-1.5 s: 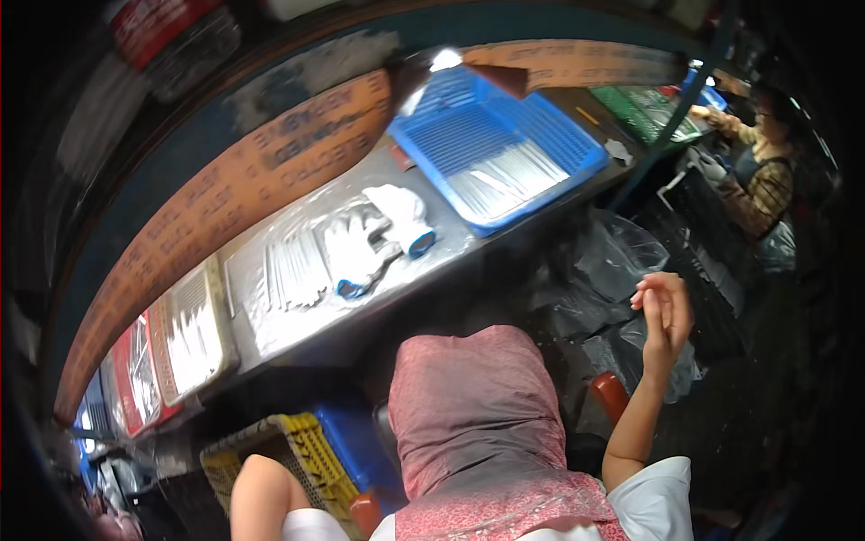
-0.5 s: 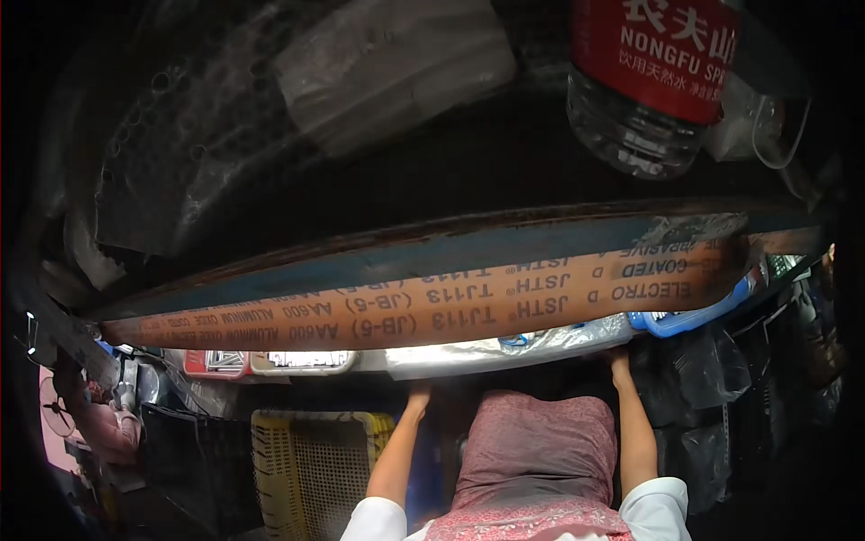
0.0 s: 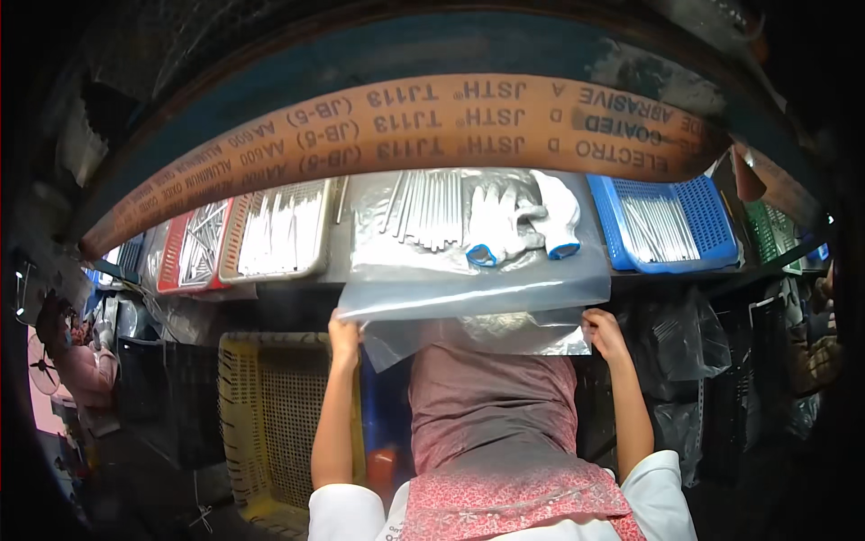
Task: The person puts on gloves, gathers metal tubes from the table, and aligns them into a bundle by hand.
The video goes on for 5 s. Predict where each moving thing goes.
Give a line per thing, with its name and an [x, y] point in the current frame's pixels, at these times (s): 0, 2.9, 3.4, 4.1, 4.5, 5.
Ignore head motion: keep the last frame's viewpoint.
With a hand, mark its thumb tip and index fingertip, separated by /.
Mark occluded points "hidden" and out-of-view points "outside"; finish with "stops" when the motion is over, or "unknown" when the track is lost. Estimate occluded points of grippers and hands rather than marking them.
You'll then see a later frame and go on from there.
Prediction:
white work glove with blue cuff: [557, 214] [557, 214] [557, 214] [557, 214] [561, 207] [571, 203]
left hand: [356, 313]/[357, 311] outside unknown
right hand: [588, 313]/[586, 314] [700, 493]/[694, 517] [765, 491]/[760, 523] [584, 276]/[582, 255] [575, 244]/[574, 233] [562, 229]/[566, 214]

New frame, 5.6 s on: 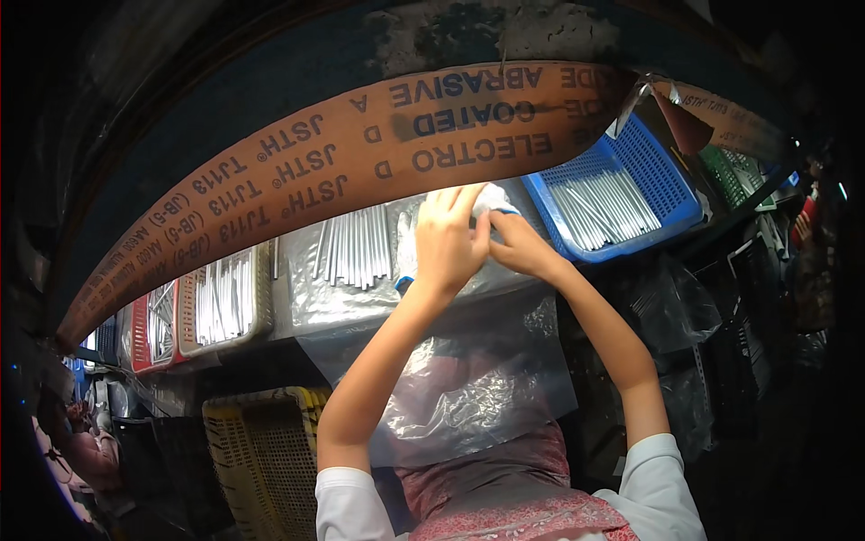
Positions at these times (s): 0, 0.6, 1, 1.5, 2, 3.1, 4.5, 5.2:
clear water bottle with red label: hidden hidden hidden hidden outside outside [435, 425] [415, 409]
red bottle cap: hidden hidden hidden hidden hidden hidden [569, 345] [610, 315]
white work glove with blue cuff: [496, 203] [484, 208] [496, 202] [503, 211] [496, 216] [492, 224] stops
left hand: [481, 216]/[483, 184] [473, 222]/[449, 165] [482, 229]/[477, 173] [488, 289]/[487, 232] outside [385, 507]/[342, 439] [437, 472]/[405, 398] [363, 437]/[295, 463]
right hand: [475, 231]/[477, 222] [498, 224]/[465, 220] [512, 217]/[482, 202] [492, 251]/[489, 244] [492, 267]/[499, 264] unknown

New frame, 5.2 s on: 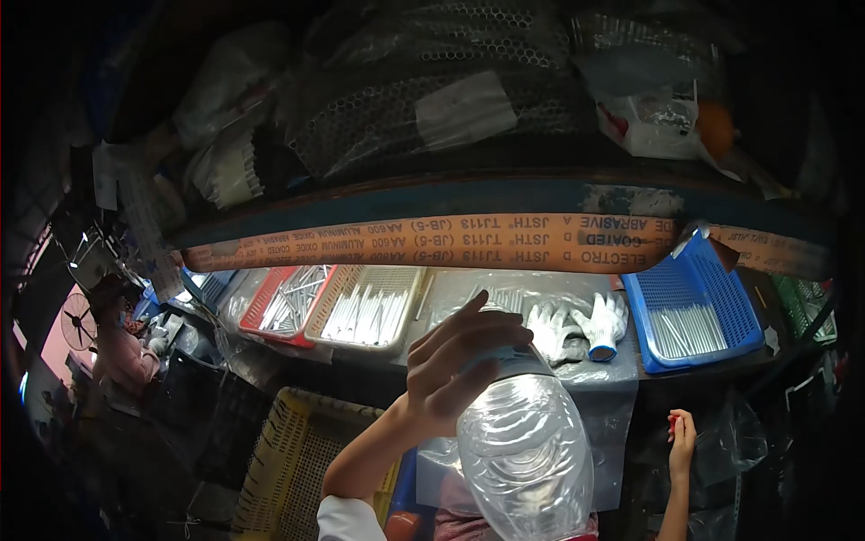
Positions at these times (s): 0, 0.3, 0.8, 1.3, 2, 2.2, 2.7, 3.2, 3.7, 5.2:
clear water bottle with red label: [518, 426] [515, 381] [522, 356] [526, 343] [522, 388] [518, 420] [538, 443] [526, 494] [542, 416] [553, 105]
red bottle cap: [672, 427] [666, 431] [661, 430] [659, 429] [659, 431] [657, 429] [609, 422] [577, 450] [605, 364] hidden
left hand: [523, 380]/[507, 356] [499, 328]/[488, 327] [508, 302]/[501, 298] [511, 297]/[525, 267] [517, 344]/[501, 336] [521, 376]/[502, 343] [550, 470]/[533, 410] [506, 523]/[553, 469] [539, 453]/[533, 382] [598, 44]/outside
right hand: [679, 417]/[671, 414] [675, 418]/[666, 416] [669, 419]/[661, 419] [667, 420]/[659, 419] [665, 423]/[658, 422] [660, 422]/[656, 416] [584, 441]/[603, 387] [572, 472]/[535, 444] [581, 364]/[577, 363] [762, 202]/[735, 183]

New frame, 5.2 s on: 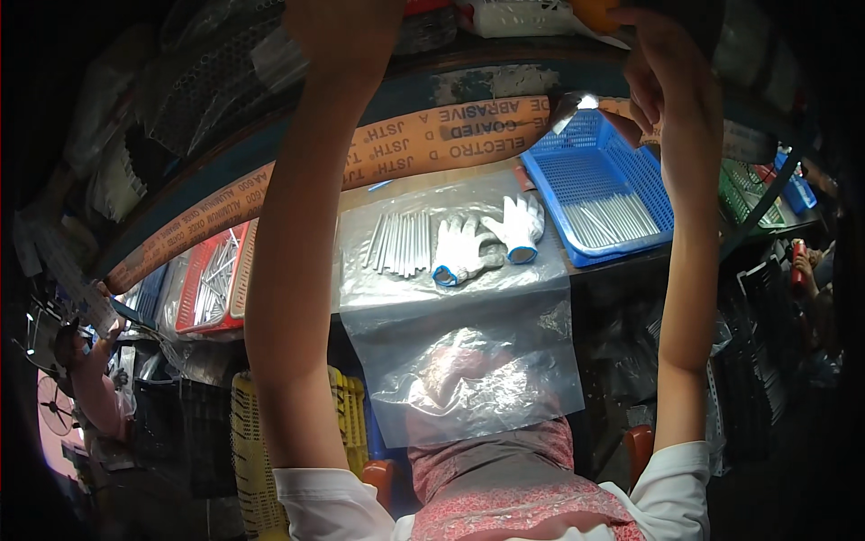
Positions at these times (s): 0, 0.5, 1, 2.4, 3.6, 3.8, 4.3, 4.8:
clear water bottle with red label: [422, 20] [390, 19] [358, 21] hidden hidden hidden hidden hidden
white work glove with blue cuff: [518, 227] [528, 219] [531, 215] [511, 199] [487, 190] [496, 186] [525, 198] [520, 191]
left hand: outside [521, 258]/[523, 238] [519, 240]/[520, 229] [499, 212]/[495, 164] [516, 234]/[527, 199] [516, 235]/[530, 198] [508, 234]/[516, 190] [515, 241]/[528, 205]
right hand: [651, 51]/[614, 40] [531, 275]/[530, 270] [520, 263]/[519, 249] [521, 222]/[495, 221] [517, 186]/[502, 177] [524, 180]/[504, 169] [533, 163]/[499, 152] [505, 177]/[496, 165]

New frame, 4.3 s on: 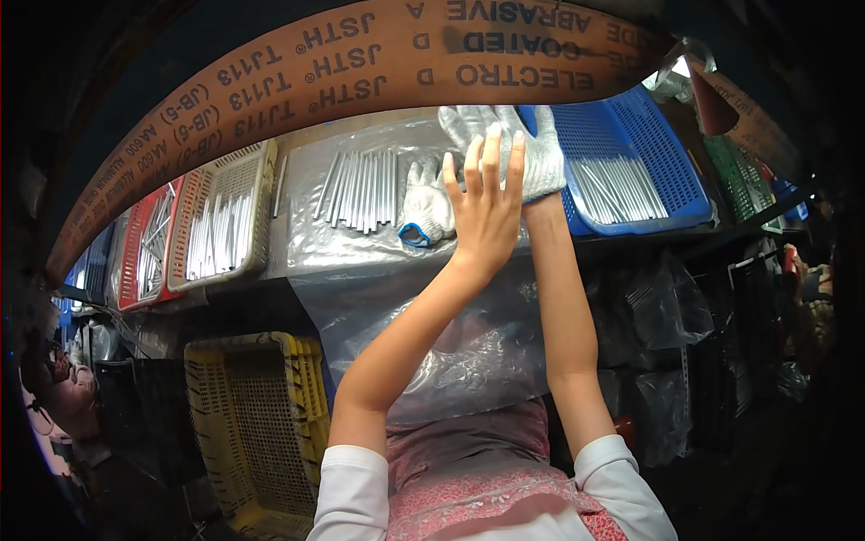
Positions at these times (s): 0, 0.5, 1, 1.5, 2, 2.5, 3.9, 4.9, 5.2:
white work glove with blue cuff: [527, 149] [522, 140] [490, 161] [462, 192] [438, 204] [451, 226] [530, 233] [482, 263] [488, 264]
white work glove with blue cuff: [426, 206] [426, 206] [426, 206] [426, 206] [426, 206] [426, 206] [436, 190] [441, 204] [433, 209]
left hand: [499, 191]/[520, 139] [509, 203]/[536, 162] [485, 209]/[495, 186] [518, 245]/[515, 233] [496, 227]/[489, 219] [535, 275]/[542, 266] [435, 234]/[421, 206] [426, 232]/[436, 229] [425, 233]/[442, 244]
right hand: [540, 107]/[499, 87] [502, 120]/[489, 103] [444, 168]/[451, 153] [425, 214]/[423, 180] [413, 234]/[405, 206] [415, 256]/[394, 216] [493, 213]/[496, 191] [429, 256]/[437, 245] [439, 258]/[443, 247]

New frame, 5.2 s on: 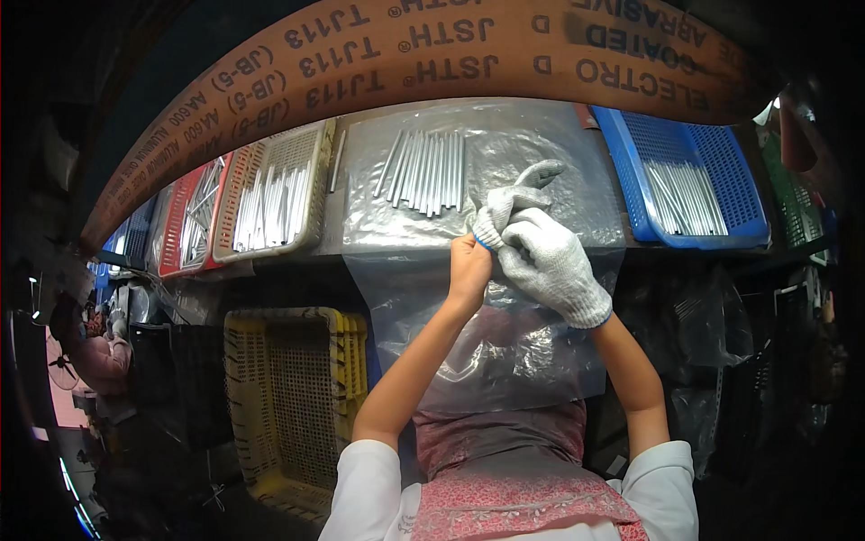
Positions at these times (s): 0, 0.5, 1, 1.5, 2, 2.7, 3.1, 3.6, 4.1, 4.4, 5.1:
white work glove with blue cuff: [554, 264] [579, 236] [608, 202] [580, 233] [545, 236] [575, 220] [572, 232] [566, 230] [555, 222] [551, 235] [541, 263]
white work glove with blue cuff: [507, 203] [504, 187] [540, 160] [525, 182] [482, 186] [515, 167] [510, 188] [501, 184] [496, 180] [479, 188] [461, 210]
left hand: [489, 223]/[506, 236] [523, 235]/[532, 223] [531, 354]/[545, 338] [504, 345]/[526, 319] [482, 225]/[479, 205] [509, 304]/[522, 283] [393, 360]/[393, 346] [385, 392]/[387, 376] [480, 312]/[489, 292] [494, 233]/[504, 214] [439, 208]/[460, 197]
right hand: [505, 252]/[510, 241] [546, 205]/[548, 197] [578, 165]/[582, 153] [545, 202]/[549, 195] [513, 213]/[516, 202] [542, 190]/[542, 175] [540, 213]/[537, 194] [534, 214]/[530, 197] [516, 207]/[517, 198] [514, 207]/[513, 195] [493, 261]/[488, 245]

